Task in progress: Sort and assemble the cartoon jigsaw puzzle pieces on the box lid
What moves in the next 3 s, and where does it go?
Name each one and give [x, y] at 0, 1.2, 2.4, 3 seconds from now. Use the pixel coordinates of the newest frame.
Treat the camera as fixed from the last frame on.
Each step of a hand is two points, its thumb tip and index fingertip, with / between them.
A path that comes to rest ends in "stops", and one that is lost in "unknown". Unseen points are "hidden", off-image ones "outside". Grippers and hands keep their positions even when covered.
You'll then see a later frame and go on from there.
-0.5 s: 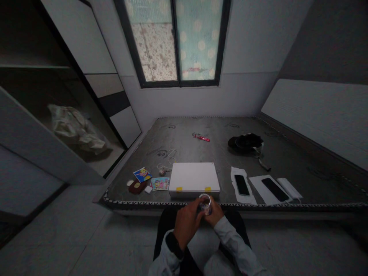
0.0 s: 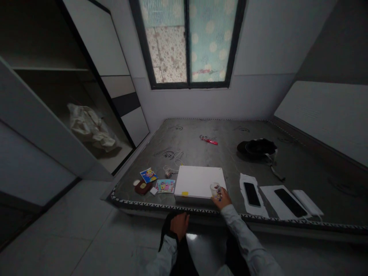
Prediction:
clear plastic jar: [216, 191] [207, 178] [203, 175] [202, 174]
right hand: [213, 197]/[215, 189] [208, 181]/[209, 175] [204, 177]/[205, 172] [201, 176]/[203, 171]

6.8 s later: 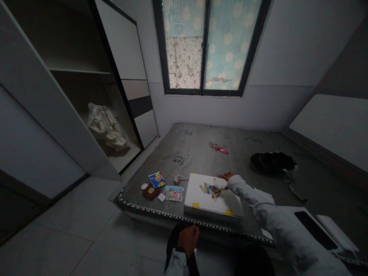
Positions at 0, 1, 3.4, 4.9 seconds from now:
clear plastic jar: [222, 177] [221, 230] [169, 175] [169, 175]
left hand: [196, 227]/[197, 234] [210, 236]/[209, 234] [176, 187]/[178, 183] [214, 185]/[213, 185]
right hand: [220, 182]/[220, 177] [221, 247]/[225, 234] unknown

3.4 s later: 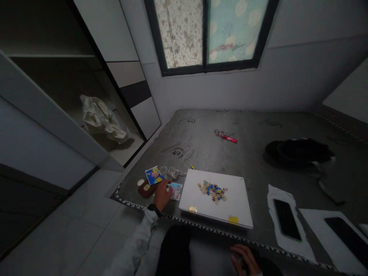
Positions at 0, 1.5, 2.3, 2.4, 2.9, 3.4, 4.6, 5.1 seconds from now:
pinkish jigsaw piece: hidden hidden [205, 181] [198, 180] hidden hidden hidden [193, 180]
yellow jigsaw piece: hidden hidden hidden hidden [198, 184] [197, 186] hidden [191, 186]
left hand: [170, 187]/[173, 182] [215, 184]/[214, 184] [203, 179]/[204, 180] [197, 178]/[197, 180] [194, 181]/[194, 180] [196, 187]/[196, 185] [199, 182]/[201, 178] [188, 179]/[188, 180]

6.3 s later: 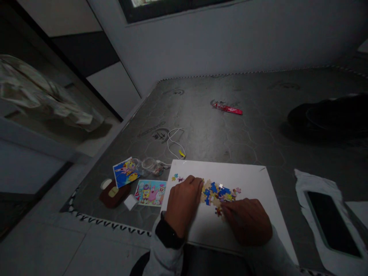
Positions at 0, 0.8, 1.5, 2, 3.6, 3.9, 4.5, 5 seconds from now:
blue cartoon picture card: [126, 172] [126, 172] [126, 172] [126, 172] [126, 172] [126, 172] [117, 174] [107, 177]
left hand: [201, 184]/[202, 184] [167, 190]/[172, 190] [196, 199]/[198, 194] [196, 196]/[196, 196] [174, 199]/[175, 202] [149, 185]/[151, 186] unknown

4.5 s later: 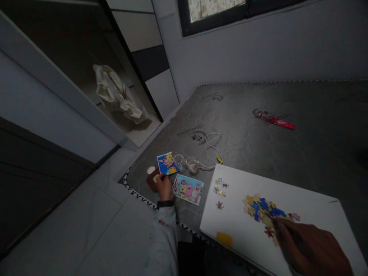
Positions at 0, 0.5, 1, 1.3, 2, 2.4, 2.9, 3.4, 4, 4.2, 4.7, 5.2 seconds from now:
blue cartoon picture card: [163, 164] [157, 164] [206, 150] [275, 188] [266, 179] [269, 178] [269, 181] stops

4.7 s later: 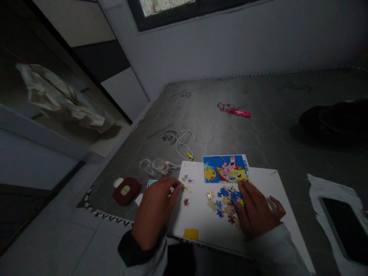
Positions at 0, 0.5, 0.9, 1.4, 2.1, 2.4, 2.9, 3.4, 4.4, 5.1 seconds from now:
left hand: [180, 186]/[182, 188] [175, 197]/[182, 198] [179, 200]/[183, 200] [176, 197]/[173, 196] [173, 207]/[172, 209] [189, 196]/[187, 194] [213, 200]/[212, 198] [199, 184]/[200, 185] [199, 190]/[203, 190] [174, 191]/[186, 177]

